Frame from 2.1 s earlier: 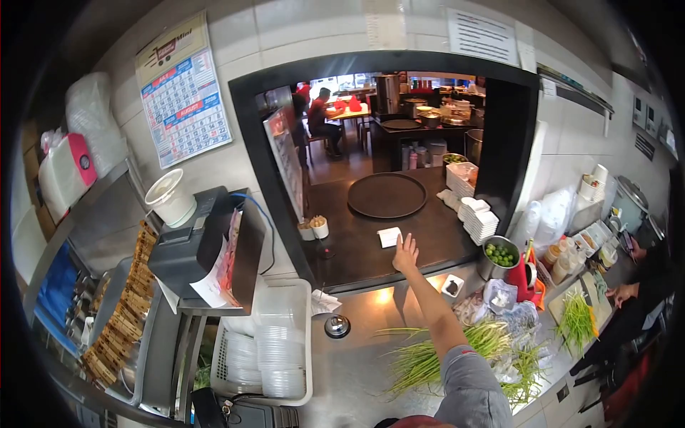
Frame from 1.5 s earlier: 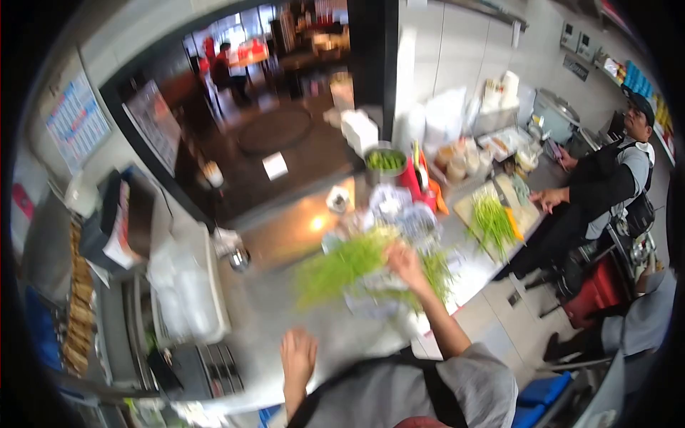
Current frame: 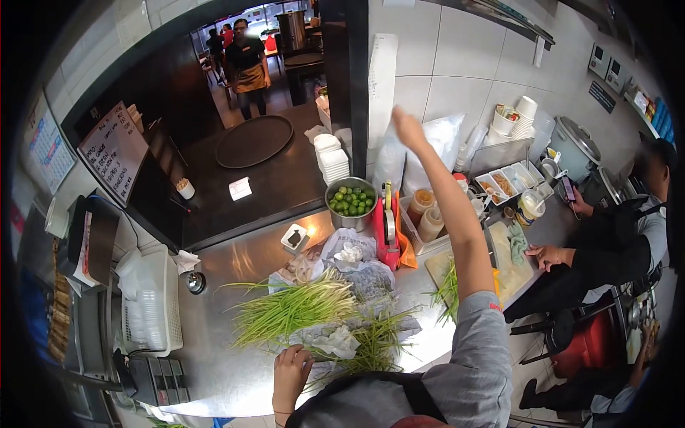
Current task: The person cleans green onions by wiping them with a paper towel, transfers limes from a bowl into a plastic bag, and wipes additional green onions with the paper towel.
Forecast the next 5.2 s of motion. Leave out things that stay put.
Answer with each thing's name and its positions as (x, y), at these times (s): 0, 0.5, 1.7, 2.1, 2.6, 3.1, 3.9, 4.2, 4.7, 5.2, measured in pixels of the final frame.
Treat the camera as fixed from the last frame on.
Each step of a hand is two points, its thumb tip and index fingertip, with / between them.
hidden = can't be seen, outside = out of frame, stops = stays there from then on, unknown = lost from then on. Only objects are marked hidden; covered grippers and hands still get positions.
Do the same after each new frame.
small clear plastic bag: (389, 158) (341, 161) (308, 202) (311, 208) (312, 204) (314, 203) (300, 231) (265, 274) (243, 366) (220, 348)
small green lime: hidden hidden hidden hidden hidden (360, 200) (290, 188) hidden hidden hidden
left hand: (313, 364)/(309, 357) (323, 275)/(325, 251) (308, 208)/(297, 189) (311, 207)/(301, 188) (307, 208)/(299, 180) (311, 206)/(304, 178) (293, 213)/(289, 187) (250, 281)/(223, 220) (293, 388)/(292, 362) (257, 391)/(258, 377)
right hand: (395, 118)/(396, 117) (337, 103)/(331, 106) (338, 195)/(335, 190) (320, 172)/(314, 166) (363, 201)/(361, 199) (364, 211)/(362, 205) (283, 186)/(294, 190) (263, 278)/(281, 259) (230, 397)/(212, 375) (276, 311)/(288, 324)

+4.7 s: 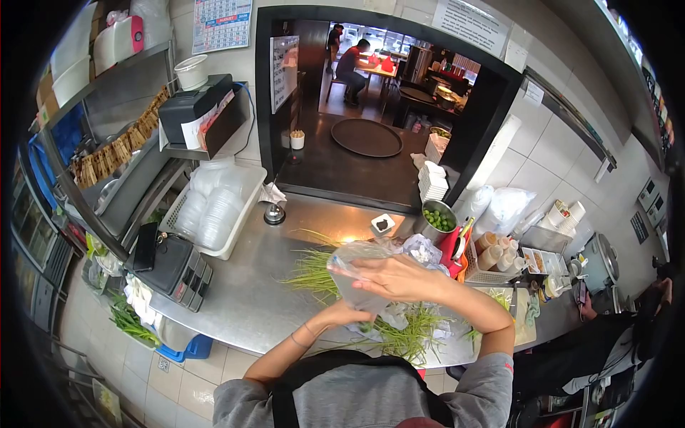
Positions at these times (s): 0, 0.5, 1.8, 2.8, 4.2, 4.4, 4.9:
small clear plastic bag: (358, 278) (324, 262) (387, 295) (359, 323) (370, 300) (383, 285) (382, 284)
left hand: (374, 321)/(378, 301) (337, 314)/(342, 302) (368, 322)/(358, 333) (342, 312)/(344, 327) (360, 302)/(362, 299) (360, 299)/(361, 294) (354, 297)/(359, 297)
right hand: (359, 289)/(343, 268) (444, 231)/(440, 246) (416, 279)/(423, 271) (396, 328)/(384, 331) (394, 294)/(387, 300) (370, 310)/(366, 298) (363, 308)/(369, 293)

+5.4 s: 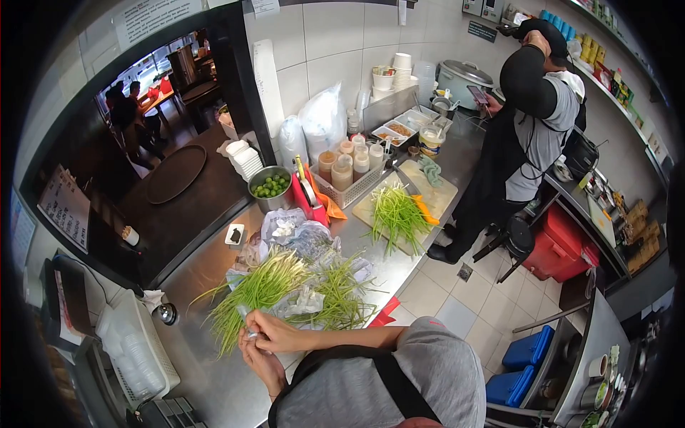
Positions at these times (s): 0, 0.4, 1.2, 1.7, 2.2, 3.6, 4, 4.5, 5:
small clear plastic bag: (248, 326) (261, 335) (290, 354) (293, 365) (253, 364) (195, 358) stops
crumpled white paper towel: (260, 330) (260, 330) (260, 330) (260, 330) (260, 330) (304, 298) (336, 251) (370, 293) (340, 252)
pile of thin green onion trimmings: (336, 297) (336, 297) (336, 297) (336, 297) (336, 297) (336, 297) (336, 297) (330, 291) (323, 287)
left hand: (249, 339)/(249, 329) (265, 343)/(265, 337) (294, 363)/(292, 347) (279, 359)/(285, 346) (235, 362)/(242, 361) (303, 328)/(286, 312) (307, 332)/(301, 320) (347, 319)/(348, 308) (318, 282)/(316, 279)
right hand: (257, 341)/(252, 326) (266, 341)/(255, 337) (279, 359)/(260, 356) (273, 360)/(265, 361) outside (320, 295)/(314, 292) (342, 257)/(343, 256) (377, 292)/(373, 297) (349, 254)/(343, 255)

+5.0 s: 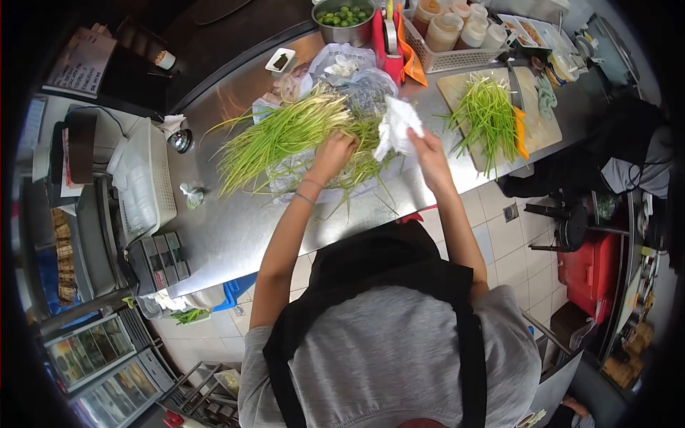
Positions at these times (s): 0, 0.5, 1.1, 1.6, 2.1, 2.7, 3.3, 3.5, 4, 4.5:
crumpled white paper towel: (397, 126) (432, 217) (377, 223) (382, 169) (439, 239) (436, 239) (416, 193) (424, 190) (414, 167) (421, 199)
large bunch of green onions: (284, 133) (284, 133) (284, 133) (284, 133) (284, 133) (284, 133) (284, 133) (284, 133) (284, 133) (289, 157)
pile of thin green onion trimmings: (359, 155) (360, 149) (360, 149) (360, 149) (360, 149) (360, 149) (360, 149) (360, 149) (360, 149) (365, 169)
left hand: (355, 147)/(355, 143) (311, 235)/(297, 212) (357, 215)/(354, 200) (334, 149)/(328, 134) (380, 230)/(386, 216) (319, 148)/(314, 136) (331, 205)/(346, 196) (342, 194)/(342, 189) (323, 201)/(321, 187) (328, 214)/(330, 205)
right hand: (408, 133)/(401, 129) (426, 208)/(428, 196) (360, 212)/(358, 207) (368, 152)/(366, 140) (425, 228)/(429, 223) (424, 232)/(427, 229) (395, 177)/(391, 161) (383, 196)/(376, 183) (378, 186)/(376, 181) (400, 190)/(396, 178)

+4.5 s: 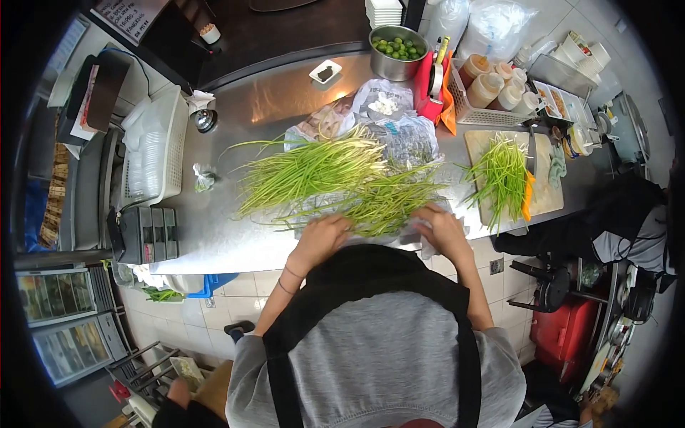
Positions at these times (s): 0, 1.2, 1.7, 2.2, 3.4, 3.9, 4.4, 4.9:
crumpled white paper towel: (432, 241) (404, 202) (400, 202) (394, 200) (424, 205) (421, 179) (386, 176) (417, 168)
single green onion stalk: hidden hidden hidden hidden hidden (311, 134) (363, 175) (349, 200)
pile of thin green onion trimmings: (387, 201) (377, 213) stops
left hand: (342, 235)/(346, 227) (363, 189)/(376, 175) (359, 196)/(368, 186) (386, 212)/(388, 199) (323, 140)/(323, 136) (318, 130)/(319, 124) (366, 180)/(366, 174) (346, 204)/(346, 200)
right hand: (415, 229)/(414, 216) (399, 177)/(396, 174) (393, 182)/(388, 180) (391, 184)/(390, 173) (431, 188)/(426, 186) (419, 179)/(413, 160) (383, 177)/(378, 167) (417, 170)/(414, 153)

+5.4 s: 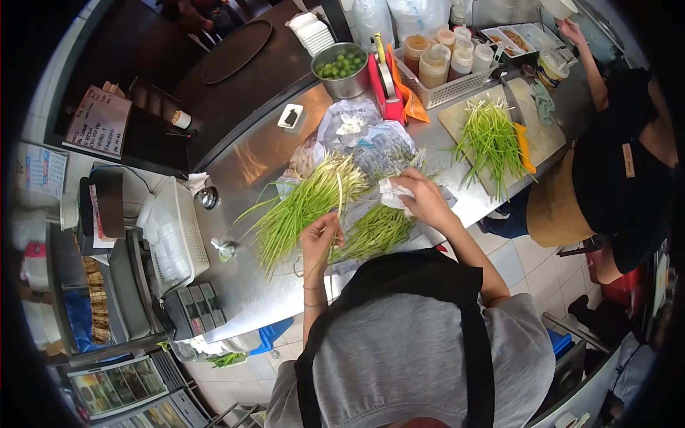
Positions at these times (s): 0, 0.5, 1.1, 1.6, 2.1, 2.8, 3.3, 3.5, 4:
crumpled white paper towel: (395, 195) (370, 200) (373, 210) (370, 206) (386, 215) (416, 185) (390, 205) (407, 186) (390, 206)
single green onion stalk: (337, 223) (346, 234) (363, 206) (362, 201) (351, 182) (341, 137) (493, 132) hidden hidden
left hand: (337, 223)/(341, 218) (352, 226)/(356, 224) (357, 210)/(357, 207) (349, 165)/(352, 163) (312, 153)/(317, 147) (336, 138)/(339, 129) (479, 120)/(476, 112) (396, 129)/(393, 113) (374, 215)/(371, 200)
right hand: (402, 199)/(393, 182) (382, 198)/(378, 195) (369, 207)/(358, 201) (361, 202)/(355, 201) (376, 207)/(367, 205) (414, 176)/(408, 169) (393, 200)/(387, 186) (413, 187)/(408, 169) (407, 193)/(406, 186)

